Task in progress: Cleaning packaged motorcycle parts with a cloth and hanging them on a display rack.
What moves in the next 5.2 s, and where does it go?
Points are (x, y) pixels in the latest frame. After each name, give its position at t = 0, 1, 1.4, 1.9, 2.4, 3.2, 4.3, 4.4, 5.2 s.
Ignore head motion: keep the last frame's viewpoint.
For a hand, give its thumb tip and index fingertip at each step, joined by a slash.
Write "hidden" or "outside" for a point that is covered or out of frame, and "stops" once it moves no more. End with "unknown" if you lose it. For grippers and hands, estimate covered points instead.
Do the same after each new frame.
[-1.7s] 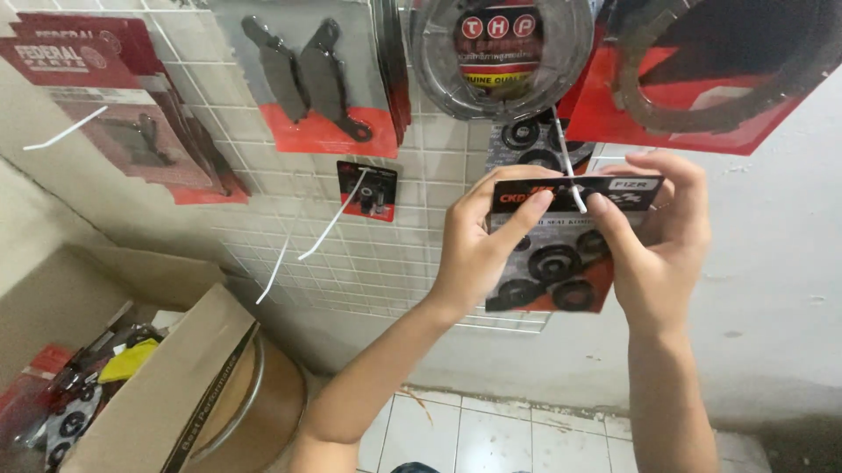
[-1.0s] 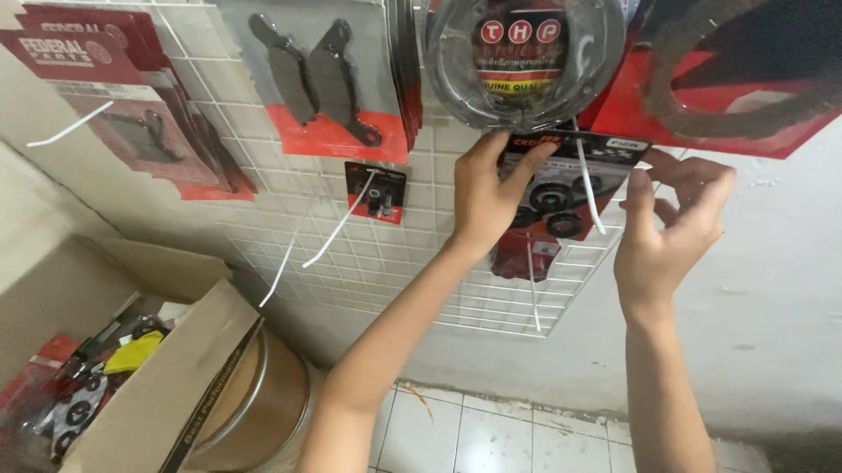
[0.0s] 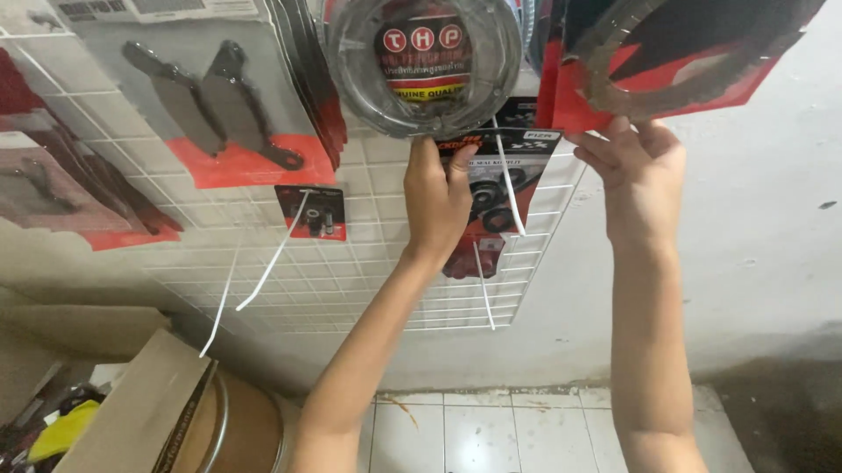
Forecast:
black and orange oil seal pack: (493, 184) (490, 200) (503, 203) hidden hidden hidden hidden hidden hidden
yellow cloth with black trim: (66, 431) (66, 431) (66, 431) (66, 431) (66, 431) outside outside outside hidden
clutch plates in red packaging: (671, 50) (643, 136) (618, 150) hidden hidden hidden hidden hidden hidden
left hand: (476, 144)/(452, 139) (471, 163)/(442, 148) (451, 192)/(442, 172) (293, 471)/outside unknown
right hand: (625, 116)/(623, 107) (617, 183)/(614, 173) (611, 227)/(620, 209) unknown

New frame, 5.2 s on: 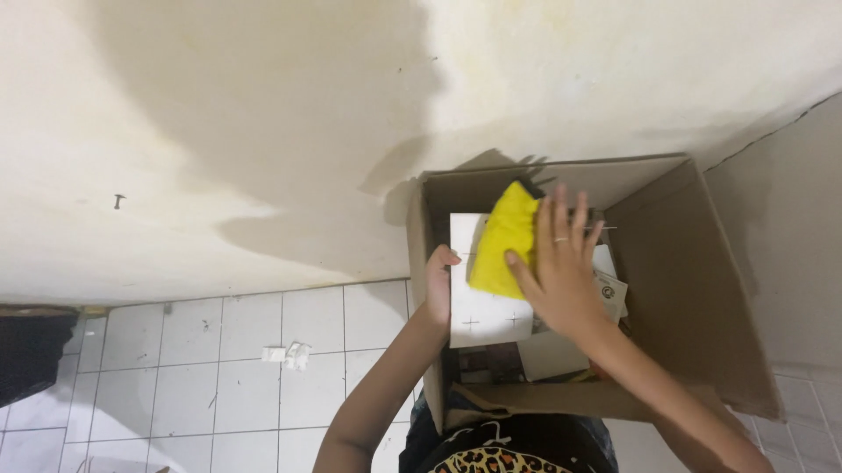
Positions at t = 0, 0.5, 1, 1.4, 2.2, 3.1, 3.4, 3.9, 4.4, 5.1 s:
yellow cloth with black trim: (507, 242) (494, 286) (512, 260) (534, 272) (510, 272) (545, 241) (532, 241) (519, 257) (518, 263) (526, 261)
left hand: (454, 262)/(489, 248) (442, 221)/(505, 231) (456, 221)/(506, 230) (460, 222)/(504, 230) (482, 232)/(525, 252) (478, 227)/(510, 235) (452, 236)/(486, 239) (460, 212)/(506, 205) (458, 230)/(504, 207) (454, 253)/(491, 204)
right hand: (507, 252)/(537, 194) (457, 333)/(447, 275) (517, 255)/(498, 218) (534, 243)/(547, 202) (533, 312)/(506, 289) (548, 240)/(536, 210) (541, 254)/(527, 222) (518, 260)/(511, 233) (511, 252)/(512, 224) (514, 234)/(522, 213)

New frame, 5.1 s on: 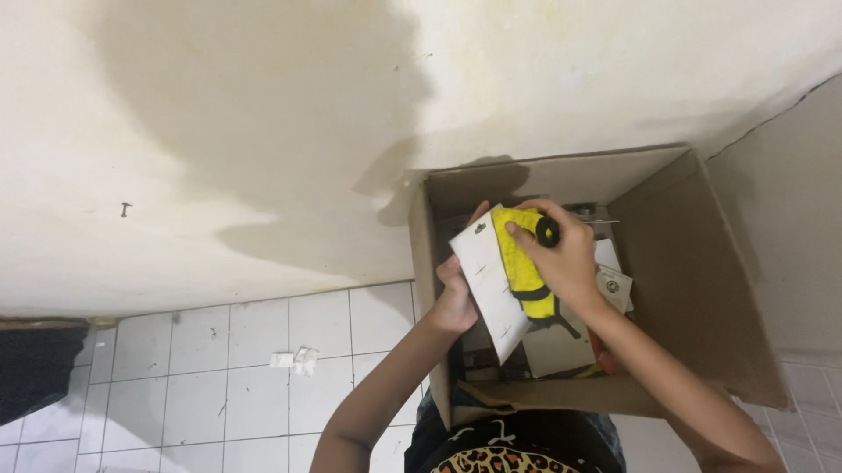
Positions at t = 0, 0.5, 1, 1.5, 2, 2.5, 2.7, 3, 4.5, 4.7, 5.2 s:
black and orange oil seal pack: (497, 282) (501, 287) (508, 283) (497, 275) (489, 254) (480, 259) (482, 262) (486, 256) (504, 269) stops
yellow cloth with black trim: (526, 260) (524, 264) (505, 280) (496, 275) (471, 300) (498, 293) (499, 294) (486, 321) (464, 299) (530, 232) (514, 239)
left hand: (451, 253)/(486, 204) (459, 263)/(492, 206) (469, 265)/(495, 208) (445, 256)/(480, 203) (429, 247)/(471, 198) (408, 246)/(457, 188) (424, 247)/(467, 189) (413, 231)/(469, 188) (445, 216)/(514, 200) (441, 205)/(513, 215) (433, 223)/(507, 222)
right hand: (509, 231)/(516, 211) (507, 230)/(514, 211) (490, 256)/(496, 229) (484, 254)/(490, 229) (471, 289)/(467, 260) (491, 306)/(498, 274) (488, 309)/(502, 281) (490, 313)/(484, 301) (478, 321)/(460, 278) (522, 236)/(512, 211) (513, 232)/(500, 203)

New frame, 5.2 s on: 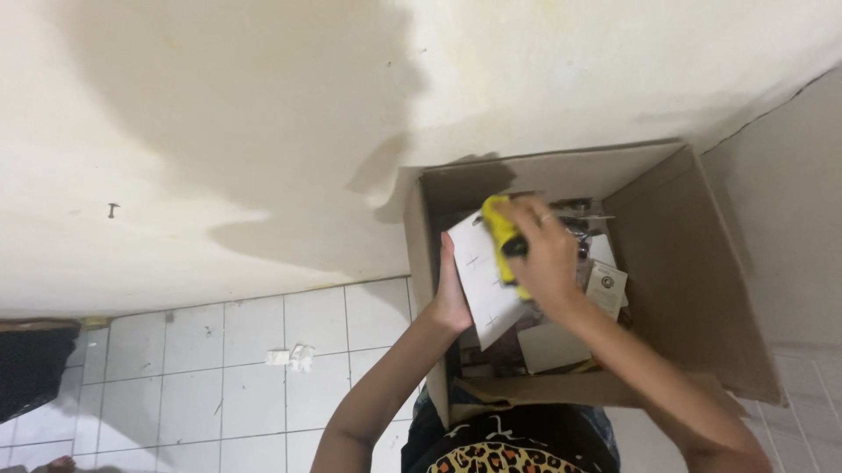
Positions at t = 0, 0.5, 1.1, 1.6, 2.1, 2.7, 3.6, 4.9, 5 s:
black and orange oil seal pack: (491, 276) (476, 266) (467, 263) (478, 262) (482, 271) (493, 276) (486, 271) (479, 265) (481, 265)
yellow cloth with black trim: (505, 242) (483, 310) (530, 290) (475, 319) (497, 253) (456, 259) (495, 218) (463, 295) (464, 325)
left hand: (425, 227)/(499, 225) (399, 235)/(488, 205) (400, 242)/(476, 205) (403, 237)/(487, 203) (418, 228)/(497, 210) (428, 236)/(501, 223) (421, 234)/(485, 226) (422, 232)/(483, 227) (415, 226)/(493, 213)
right hand: (505, 235)/(491, 207) (494, 312)/(483, 293) (527, 322)/(527, 275) (495, 352)/(475, 298) (500, 275)/(486, 240) (459, 256)/(451, 227) (493, 232)/(484, 197) (474, 308)/(460, 277) (463, 328)/(461, 307)

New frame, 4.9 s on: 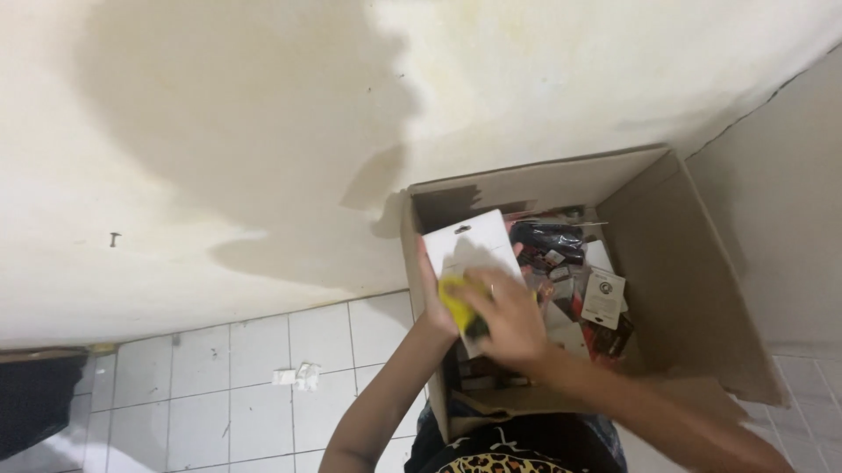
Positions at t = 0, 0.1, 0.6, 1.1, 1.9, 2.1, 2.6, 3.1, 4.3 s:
black and orange oil seal pack: (476, 276) (477, 276) (486, 293) (477, 252) (481, 277) (476, 275) (474, 273) (478, 283) (487, 293)
yellow cloth with black trim: (460, 306) (462, 336) (566, 333) (524, 327) (519, 285) (511, 303) (487, 324) (488, 311) (462, 256)
left hand: (419, 244)/(478, 238) (411, 239)/(488, 224) (421, 238)/(496, 220) (464, 275)/(470, 219) (447, 240)/(490, 243) (432, 242)/(477, 242) (421, 241)/(493, 234) (434, 243)/(479, 242) (431, 248)/(490, 253)
right hand: (472, 319)/(456, 288) (461, 339)/(458, 318) (536, 304)/(536, 296) (527, 333)/(519, 306) (520, 293)/(502, 264) (531, 316)/(506, 278) (499, 343)/(484, 299) (511, 325)/(476, 298) (477, 265)/(469, 228)

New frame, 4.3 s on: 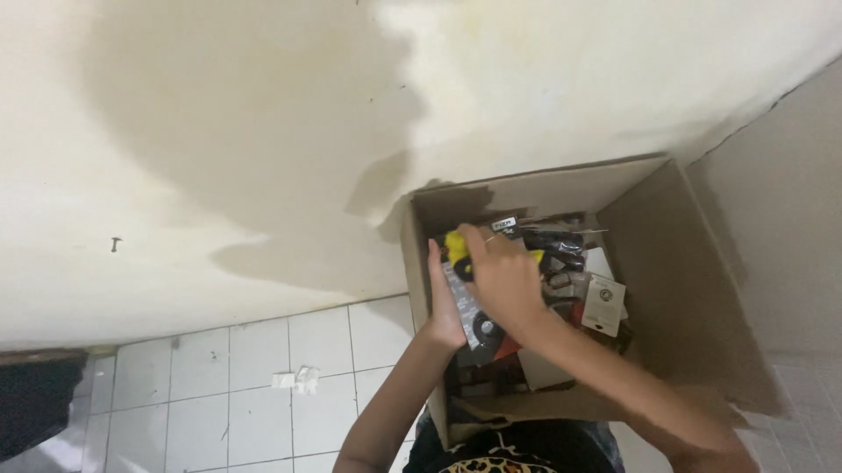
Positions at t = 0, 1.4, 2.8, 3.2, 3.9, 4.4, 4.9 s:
black and orange oil seal pack: (487, 289) (472, 276) (484, 286) (497, 293) (499, 287) (473, 270) (498, 271)
yellow cloth with black trim: (462, 252) (507, 341) (518, 286) (491, 250) (504, 239) (532, 290) (493, 282)
left hand: (431, 245)/(490, 250) (415, 243)/(480, 227) (433, 247)/(489, 245) (454, 244)/(506, 250) (467, 248)/(502, 248) (412, 246)/(477, 219) (457, 261)/(493, 252)
right hand: (478, 261)/(469, 224) (516, 352)/(508, 312) (516, 302)/(504, 268) (498, 264)/(489, 229) (508, 246)/(501, 209) (536, 313)/(527, 269) (494, 279)/(497, 258)

